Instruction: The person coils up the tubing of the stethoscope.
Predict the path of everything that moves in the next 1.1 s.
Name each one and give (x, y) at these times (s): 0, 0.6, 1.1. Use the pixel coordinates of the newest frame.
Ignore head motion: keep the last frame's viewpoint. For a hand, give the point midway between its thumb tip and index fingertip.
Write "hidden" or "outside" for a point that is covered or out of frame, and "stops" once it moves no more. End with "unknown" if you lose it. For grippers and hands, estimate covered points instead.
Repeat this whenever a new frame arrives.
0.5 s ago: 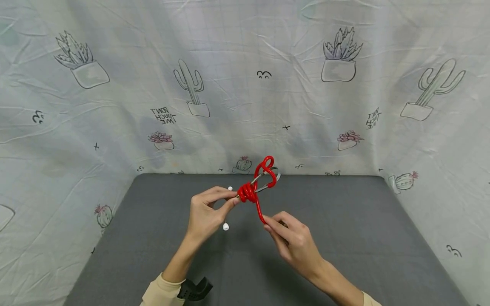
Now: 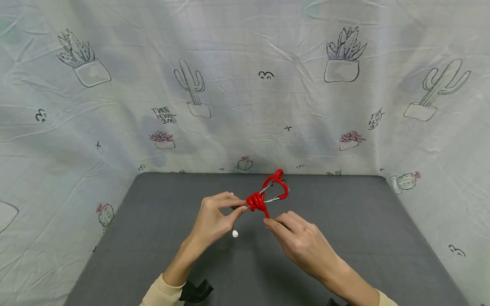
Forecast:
red stethoscope: (265, 195) (268, 204) (268, 208)
left hand: (245, 210) (248, 217) (248, 221)

